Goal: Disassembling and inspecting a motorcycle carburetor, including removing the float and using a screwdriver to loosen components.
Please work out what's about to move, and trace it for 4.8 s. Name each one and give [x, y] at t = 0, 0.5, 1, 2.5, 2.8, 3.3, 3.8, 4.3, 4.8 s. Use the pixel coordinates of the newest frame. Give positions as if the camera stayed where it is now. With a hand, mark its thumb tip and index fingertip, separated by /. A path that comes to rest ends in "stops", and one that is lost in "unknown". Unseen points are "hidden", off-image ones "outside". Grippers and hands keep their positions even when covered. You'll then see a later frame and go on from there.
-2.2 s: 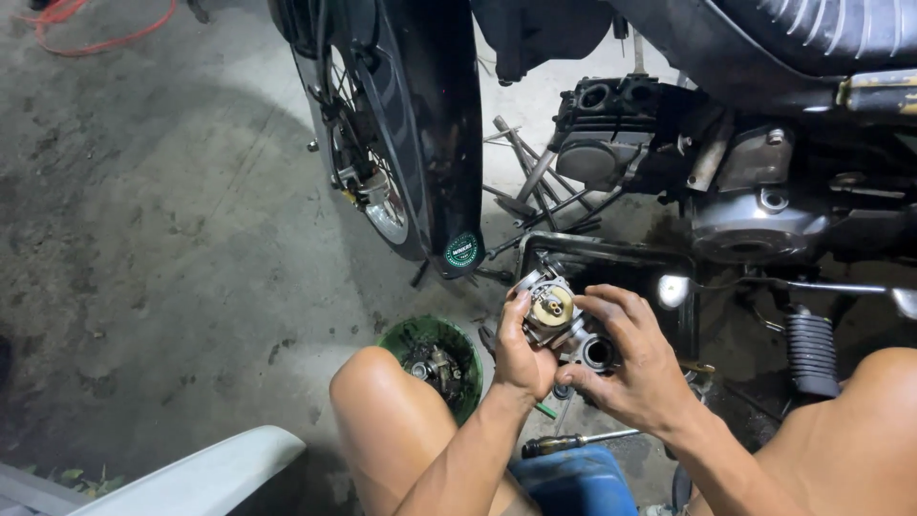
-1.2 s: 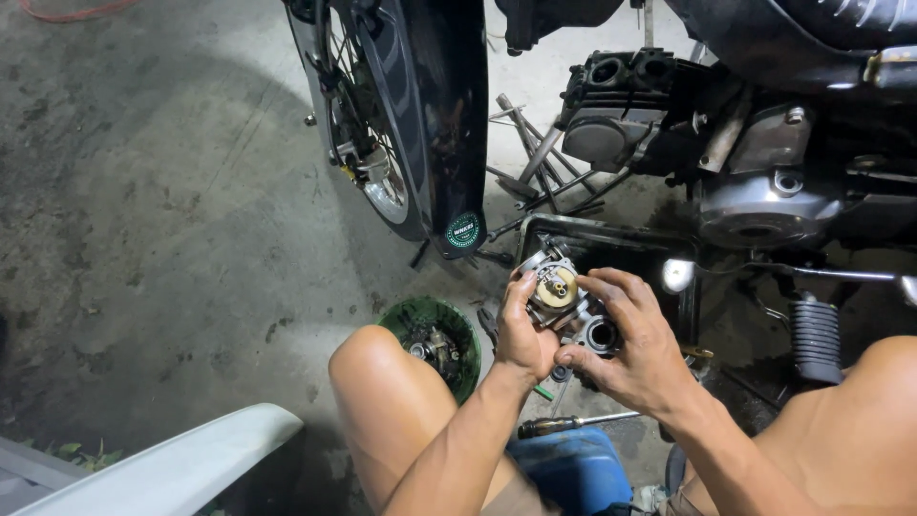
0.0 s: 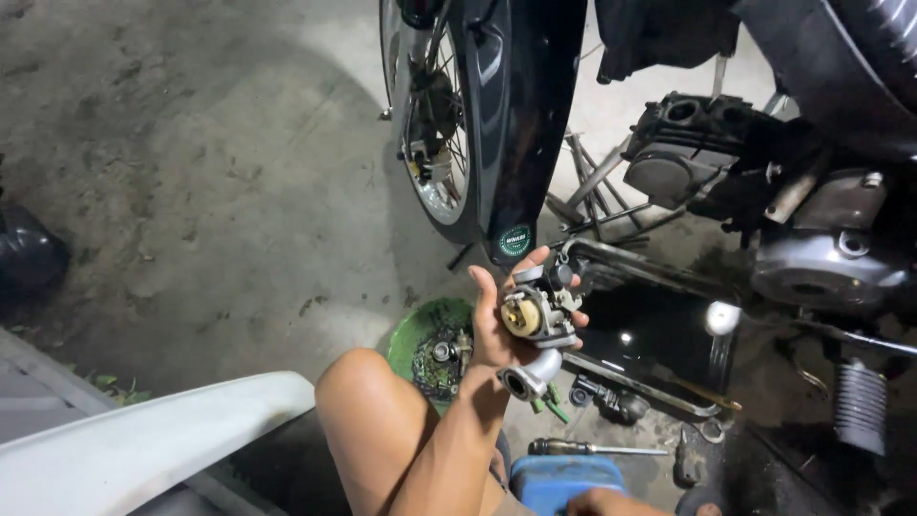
carburetor with cream float and intake pipe: [539, 318] [543, 330] [602, 334] [665, 432] [637, 385] [684, 405] [716, 379] [688, 410] [663, 398]
teal, yellow and gray rag: hidden [678, 456] [694, 412] [864, 411] [741, 450] [645, 431] [665, 470] [635, 491] outside
left hand: [472, 269]/[545, 247] [495, 274]/[570, 262] [556, 266]/[626, 280] [625, 348]/[682, 357] [583, 308]/[650, 332] [647, 338]/[671, 281] [690, 382]/[702, 357] [666, 365]/[691, 337] [650, 351]/[664, 335]

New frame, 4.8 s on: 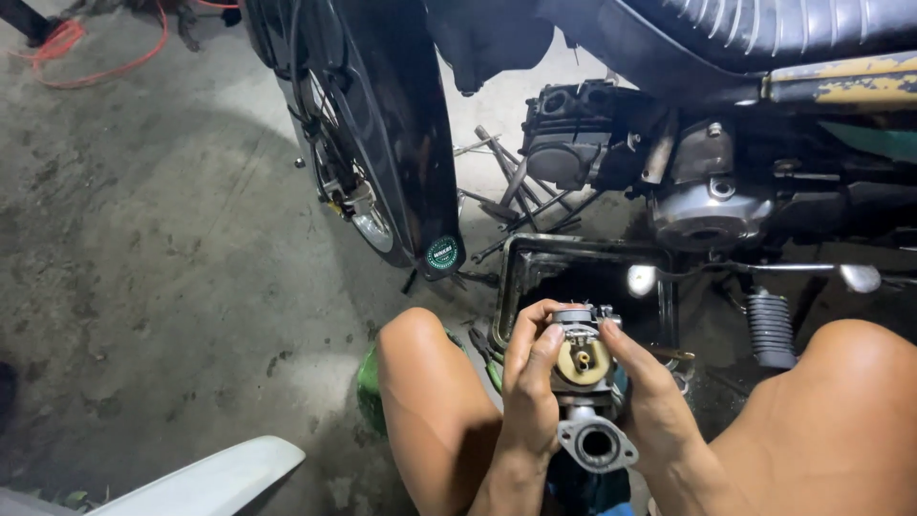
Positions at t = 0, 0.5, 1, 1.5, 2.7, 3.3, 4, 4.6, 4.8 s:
carburetor with cream float and intake pipe: [585, 370] [582, 265] [550, 248] [555, 258] [537, 256] [536, 259] [536, 259] [541, 264] [547, 267]
teal, yellow and gray rag: [605, 484] [596, 369] [570, 344] [579, 346] [560, 346] [555, 351] [556, 352] [561, 356] [566, 358]
left hand: [558, 330]/[571, 312] [556, 225]/[562, 210] [517, 206]/[525, 190] [526, 212]/[533, 198] [501, 210]/[513, 198] [501, 210]/[516, 198] [501, 213]/[516, 201] [510, 221]/[519, 203] [520, 226]/[527, 207]
right hand: [606, 322]/[571, 327] [602, 212]/[567, 237] [560, 198]/[538, 201] [569, 206]/[546, 207] [546, 261]/[530, 208] [547, 261]/[529, 204] [557, 258]/[534, 207] [569, 223]/[532, 206] [574, 220]/[542, 210]

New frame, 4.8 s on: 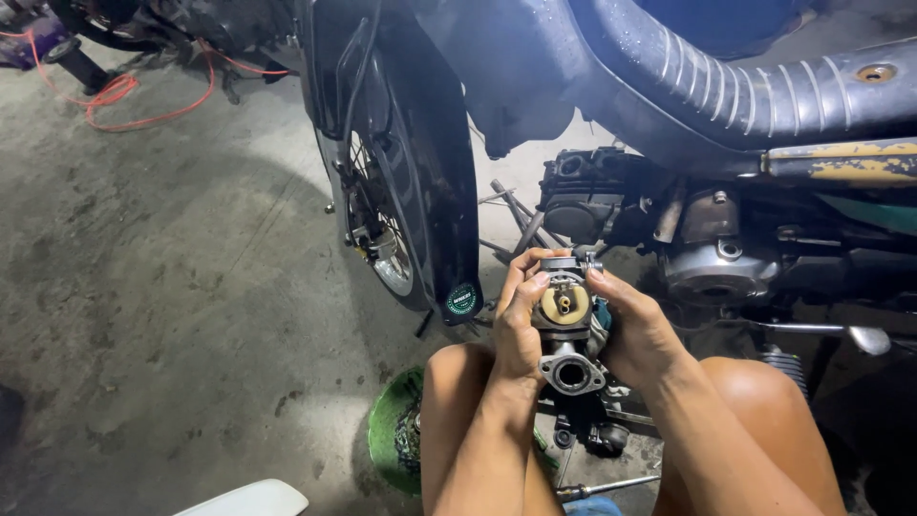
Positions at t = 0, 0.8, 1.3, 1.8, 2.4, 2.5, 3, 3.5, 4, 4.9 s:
carburetor with cream float and intake pipe: [566, 314] [570, 315] [562, 313] [561, 312] [558, 312] [558, 312] [558, 312] [557, 314] [556, 313] [505, 317]
teal, yellow and gray rag: [585, 404] [585, 407] [581, 406] [579, 405] [577, 404] [577, 404] [576, 404] [575, 404] [573, 403] [565, 325]
left hand: [542, 275]/[548, 257] [550, 274]/[554, 255] [534, 270]/[541, 257] [533, 268]/[543, 255] [531, 267]/[543, 252] [531, 267]/[543, 252] [529, 264]/[541, 252] [526, 266]/[539, 255] [523, 267]/[537, 255] [468, 277]/[494, 259]
right hand: [592, 271]/[560, 260] [584, 273]/[564, 270] [582, 283]/[554, 266] [583, 290]/[553, 265] [573, 304]/[551, 265] [572, 305]/[550, 266] [575, 313]/[554, 266] [576, 313]/[550, 263] [577, 316]/[551, 266] [555, 322]/[557, 311]

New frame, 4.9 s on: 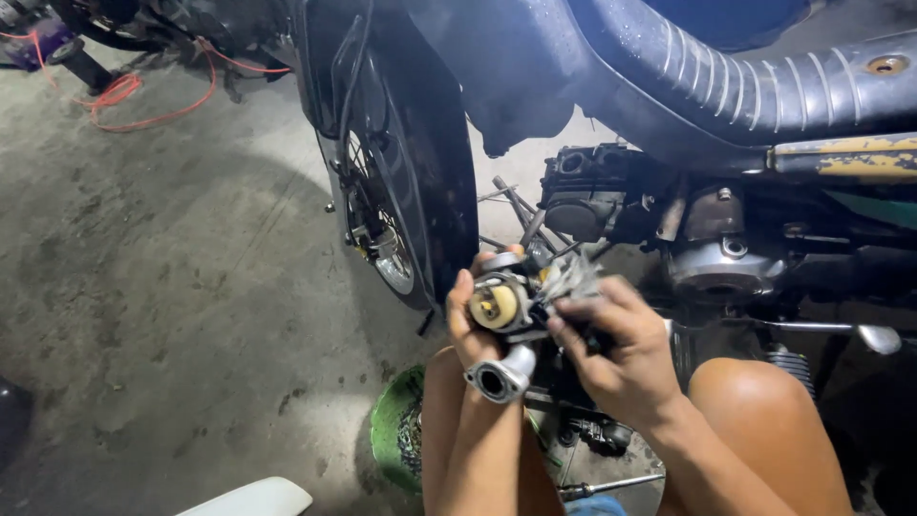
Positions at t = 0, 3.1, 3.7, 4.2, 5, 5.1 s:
carburetor with cream float and intake pipe: [504, 315] [502, 341] [442, 331] [401, 348] [413, 344] [414, 344]
teal, yellow and gray rag: [567, 322] hidden [811, 509] stops
metal float bowl: [609, 436] [609, 436] [609, 436] [599, 438] [615, 464] [615, 462]
left hand: [467, 275]/[493, 257] [463, 307]/[485, 298] [399, 297]/[424, 289] [353, 322]/[382, 309] [366, 313]/[394, 301] [367, 314]/[394, 302]
right hand: [554, 321]/[556, 309] [728, 381]/[744, 361] [580, 473]/[576, 465] [617, 460]/[621, 437] [642, 468]/[641, 462] [638, 473]/[635, 466]

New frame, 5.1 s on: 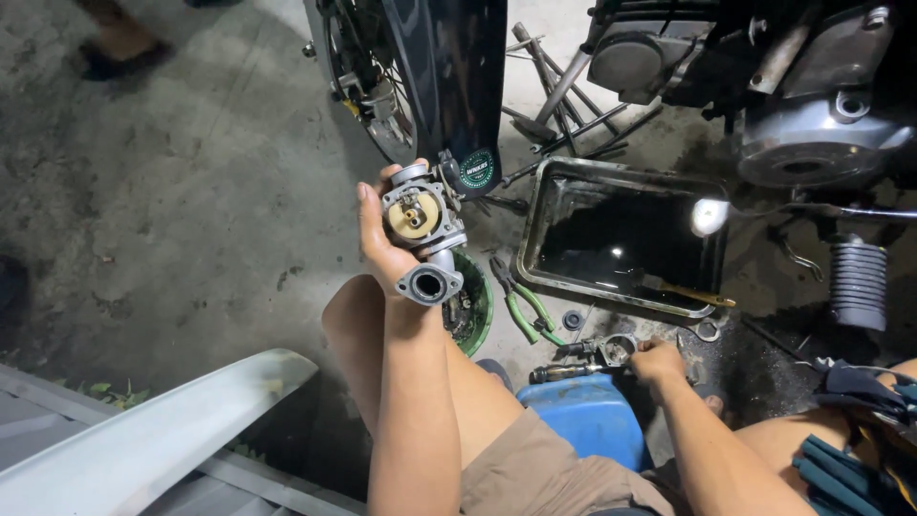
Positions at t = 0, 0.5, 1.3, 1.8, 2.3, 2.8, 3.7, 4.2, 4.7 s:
carburetor with cream float and intake pipe: [421, 226] [415, 225] [423, 228] [420, 235] [475, 226] [627, 244] [621, 254] [618, 254] [610, 250]
small brass jet: hidden hidden hidden hidden [538, 227] [640, 252] [630, 250] stops
left hand: [363, 188]/[396, 174] [349, 190]/[382, 171] [362, 190]/[397, 173] [360, 201]/[395, 184] [424, 176]/[453, 167] [593, 183]/[616, 174] [588, 213]/[597, 191] [587, 212]/[594, 189] [571, 209]/[582, 189]
right hand: [636, 359]/[633, 353] [551, 278]/[545, 273] [477, 257]/[474, 260] [473, 247]/[470, 245] [544, 237]/[546, 231] [649, 264]/[649, 256] [631, 262]/[638, 254] [645, 263]/[646, 256] [647, 264]/[647, 252]

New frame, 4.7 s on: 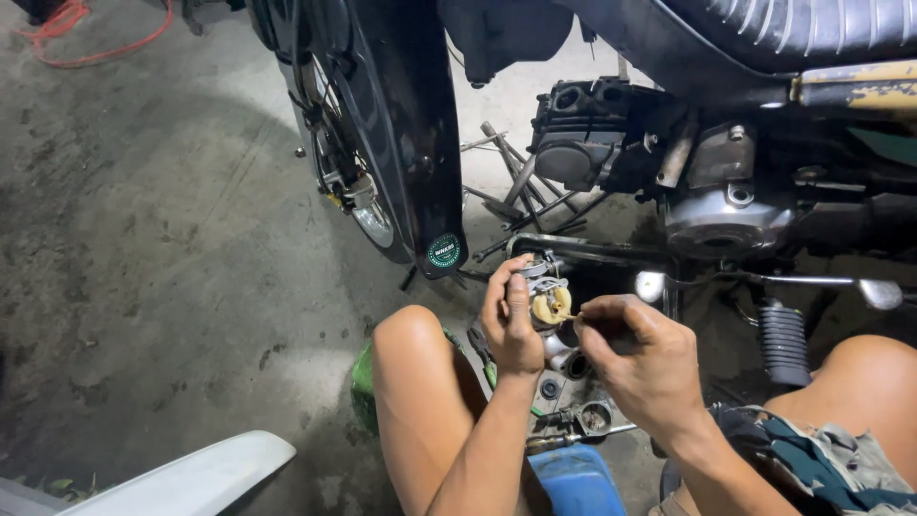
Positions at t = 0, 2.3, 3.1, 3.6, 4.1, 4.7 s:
carburetor with cream float and intake pipe: [553, 315] [553, 325] [558, 315] [552, 304] [556, 297] [559, 294]
small brass jet: [569, 317] hidden [552, 301] [564, 293] stops
left hand: [516, 281]/[526, 262] [536, 277]/[544, 280] [524, 278]/[533, 277] [540, 268]/[537, 268] [545, 265]/[544, 265] [542, 265]/[546, 265]
right hand: [583, 326]/[582, 316] outside/[821, 475] [553, 311]/[549, 299] [568, 302]/[563, 293] stops

